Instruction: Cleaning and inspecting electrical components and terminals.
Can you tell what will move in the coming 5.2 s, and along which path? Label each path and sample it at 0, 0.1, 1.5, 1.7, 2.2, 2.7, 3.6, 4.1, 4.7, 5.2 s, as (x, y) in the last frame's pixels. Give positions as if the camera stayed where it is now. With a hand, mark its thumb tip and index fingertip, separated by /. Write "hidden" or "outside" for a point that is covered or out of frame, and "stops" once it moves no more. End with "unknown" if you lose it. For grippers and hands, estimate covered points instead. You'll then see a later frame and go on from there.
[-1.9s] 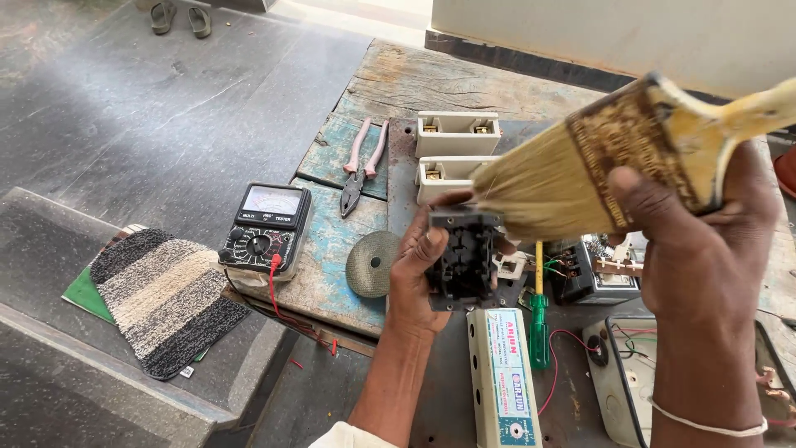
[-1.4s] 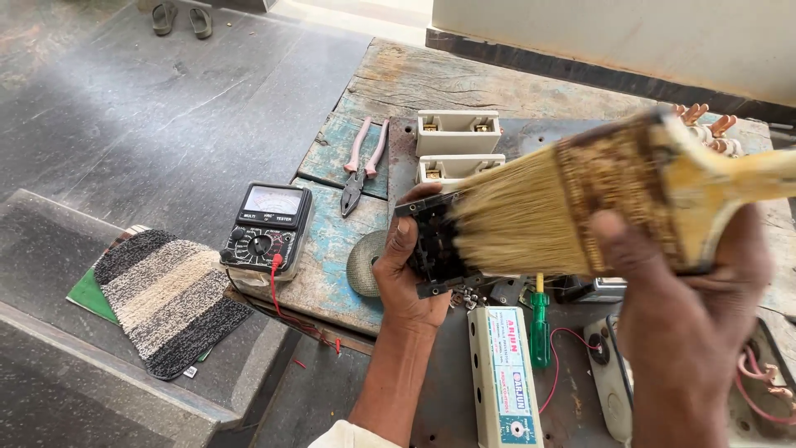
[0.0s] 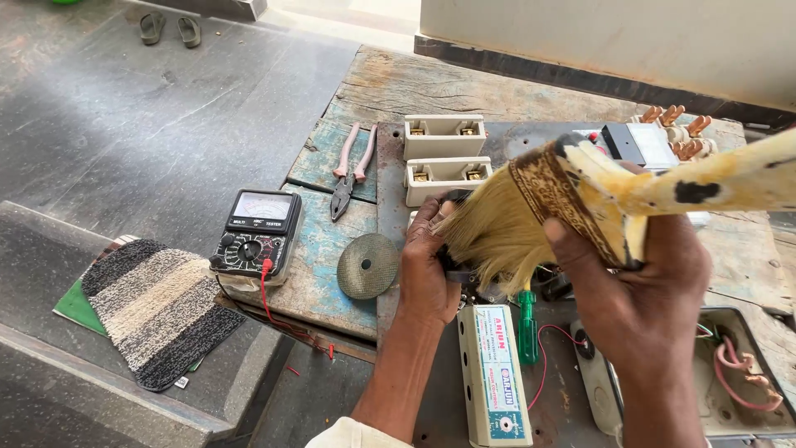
wide paintbrush with worn yellow handle: (597, 199) (606, 185) (600, 182) (593, 153) (610, 226) (438, 323) (396, 303) (416, 326) stops
black plastic contactor housing: (453, 236) (452, 239) (432, 223) (445, 220) (421, 216) (462, 237) (516, 219) (513, 198) (548, 221) (549, 230)
left hand: (442, 206)/(458, 199) (443, 205)/(461, 197) (414, 191)/(430, 178) (429, 196)/(442, 180) (377, 186)/(413, 147) (408, 186)/(457, 154) (465, 151)/(527, 130) (474, 149)/(518, 144) (512, 188)/(549, 174) (546, 219)/(539, 181)
right hand: (565, 232)/(611, 171) (563, 219)/(615, 164) (562, 205)/(598, 151) (565, 173)/(602, 131) (595, 243)/(621, 198) (418, 342)/(450, 340) (431, 359)/(433, 327) (483, 302)/(499, 282) (622, 274)/(625, 255) (635, 266)/(636, 250)

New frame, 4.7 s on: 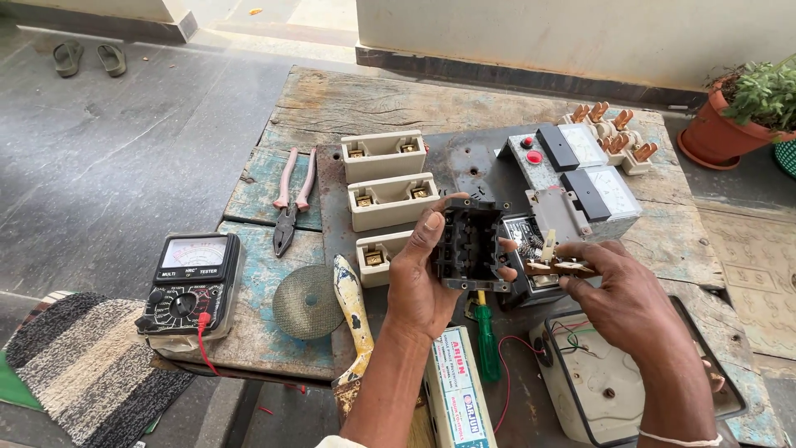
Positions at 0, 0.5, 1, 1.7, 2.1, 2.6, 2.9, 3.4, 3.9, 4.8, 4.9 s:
black plastic contactor housing: (471, 245) (475, 252) (450, 245) (459, 252) (463, 251) (461, 254) (474, 256) (489, 257) (518, 263) (578, 294) (576, 295)
brown contact bar with three cream prongs: (555, 260) (548, 251) (554, 213) (515, 232) (497, 228) (490, 223) (489, 222) (491, 224) (520, 237) (585, 269) (585, 272)
left hand: (431, 217)/(468, 197) (468, 244)/(461, 203) (444, 223)/(436, 198) (457, 225)/(444, 198) (462, 233)/(449, 205) (462, 229)/(447, 195) (472, 233)/(454, 209) (493, 237)/(469, 205) (535, 253)/(495, 222) (603, 315)/(557, 245) (601, 319)/(559, 244)
right hand: (558, 279)/(559, 258) (567, 270)/(567, 253) (588, 217)/(564, 211) (556, 203)/(529, 219) (513, 205)/(490, 202) (496, 231)/(486, 210) (494, 224)/(485, 195) (502, 229)/(487, 203) (541, 245)/(517, 220) (608, 283)/(587, 251) (610, 284)/(589, 254)

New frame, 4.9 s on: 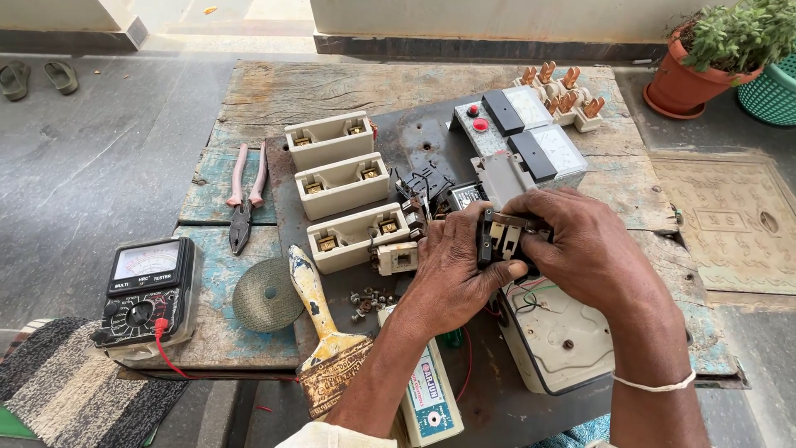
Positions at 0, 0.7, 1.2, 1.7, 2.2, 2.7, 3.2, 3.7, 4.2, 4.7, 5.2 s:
black plastic contactor housing: (505, 253) (506, 252) (522, 258) (523, 263) (516, 263) (516, 263) (523, 267) stops
brown contact bar with three cream prongs: (509, 229) (511, 233) (528, 231) stops
left hand: (524, 273)/(489, 206) (508, 260)/(505, 207) (511, 247)/(516, 214) (510, 246)/(515, 229) (505, 272)/(512, 222) (515, 276)/(511, 214) (508, 263)/(506, 221) (509, 250)/(507, 221) (505, 240)/(508, 221) (507, 239)/(510, 225) (507, 237)/(510, 229)
right hand: (529, 237)/(510, 212) (532, 247)/(515, 215) (532, 252)/(527, 216) (526, 256)/(525, 217) (535, 253)/(525, 207) (534, 259)/(526, 217) (540, 259)/(523, 219) (534, 257)/(522, 223) (535, 250)/(522, 218) stops

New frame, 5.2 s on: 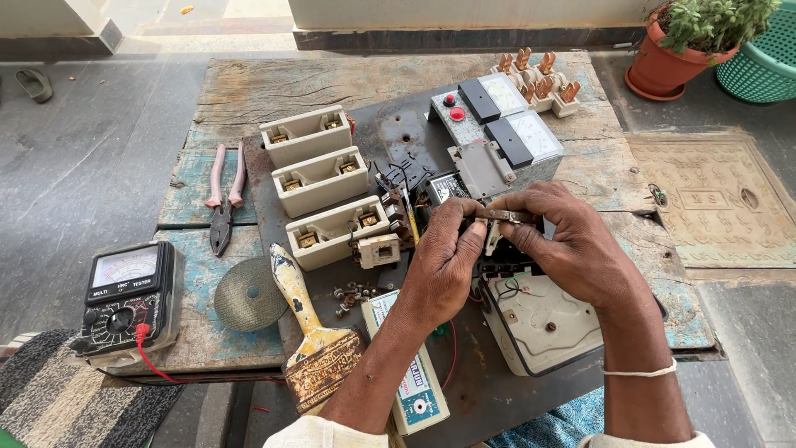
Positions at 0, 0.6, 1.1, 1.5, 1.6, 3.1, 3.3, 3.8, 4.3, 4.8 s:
brown contact bar with three cream prongs: (500, 220) (501, 222) (507, 215) (504, 228) (502, 228) (519, 198) (522, 198) (519, 200) (514, 201) (511, 203)
left hand: (480, 225)/(484, 217) (491, 232)/(490, 227) (520, 273)/(496, 220) (524, 294)/(494, 198) (520, 283)/(491, 202) (497, 205)/(500, 195) (507, 207)/(502, 197) (490, 194)/(492, 213) (482, 193)/(490, 216) (480, 196)/(489, 217)
right hand: (508, 235)/(496, 207) (507, 239)/(497, 212) (512, 226)/(509, 200) (513, 241)/(498, 216) (515, 241)/(500, 215) (501, 214)/(512, 165) (504, 218)/(516, 165) (500, 224)/(500, 178) (492, 223)/(499, 184) (494, 226)/(498, 196)

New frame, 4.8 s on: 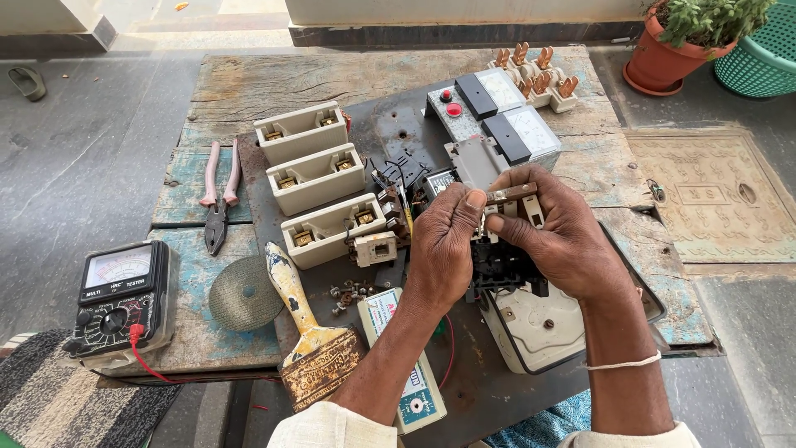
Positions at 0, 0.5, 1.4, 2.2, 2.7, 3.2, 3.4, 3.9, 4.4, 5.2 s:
black plastic contactor housing: (502, 266) (503, 267) (512, 269) (514, 267) (504, 264) (500, 260) (496, 257) (496, 249) (498, 259) (501, 262)
brown contact bar with three cream prongs: (507, 199) (506, 198) (522, 210) (520, 222) (513, 232) (508, 228) (505, 223) (498, 219) (497, 226) (497, 230)
left hand: (476, 192)/(486, 213) (475, 192)/(487, 211) (503, 207)/(502, 224) (485, 259)/(499, 208) (498, 307)/(481, 217) (496, 299)/(478, 225) (493, 295)/(476, 226) (489, 274)/(468, 198) (491, 246)/(482, 219) (479, 235)/(477, 223)
right hand: (490, 222)/(495, 192) (488, 222)/(494, 180) (506, 231)/(508, 198) (512, 235)/(515, 208) (507, 248)/(508, 222) (507, 242)/(506, 222) (504, 234)/(503, 218) (497, 232)/(502, 210) (495, 242)/(497, 217) (505, 248)/(498, 214)

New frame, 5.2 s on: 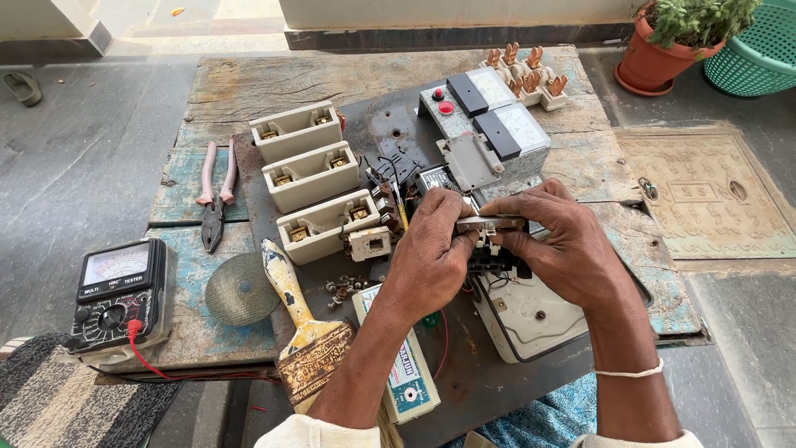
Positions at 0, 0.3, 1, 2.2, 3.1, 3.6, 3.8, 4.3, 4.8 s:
left hand: (471, 231)/(469, 220) (471, 233)/(465, 223) (470, 232)/(467, 218) (468, 241)/(467, 222) (471, 258)/(471, 228) stops
right hand: (497, 244)/(489, 210) (492, 242)/(487, 212) (497, 245)/(483, 211) (499, 237)/(506, 217) (501, 246)/(503, 222) (503, 250)/(500, 222) (503, 247)/(498, 225) (503, 246)/(503, 229) (513, 250)/(511, 226)

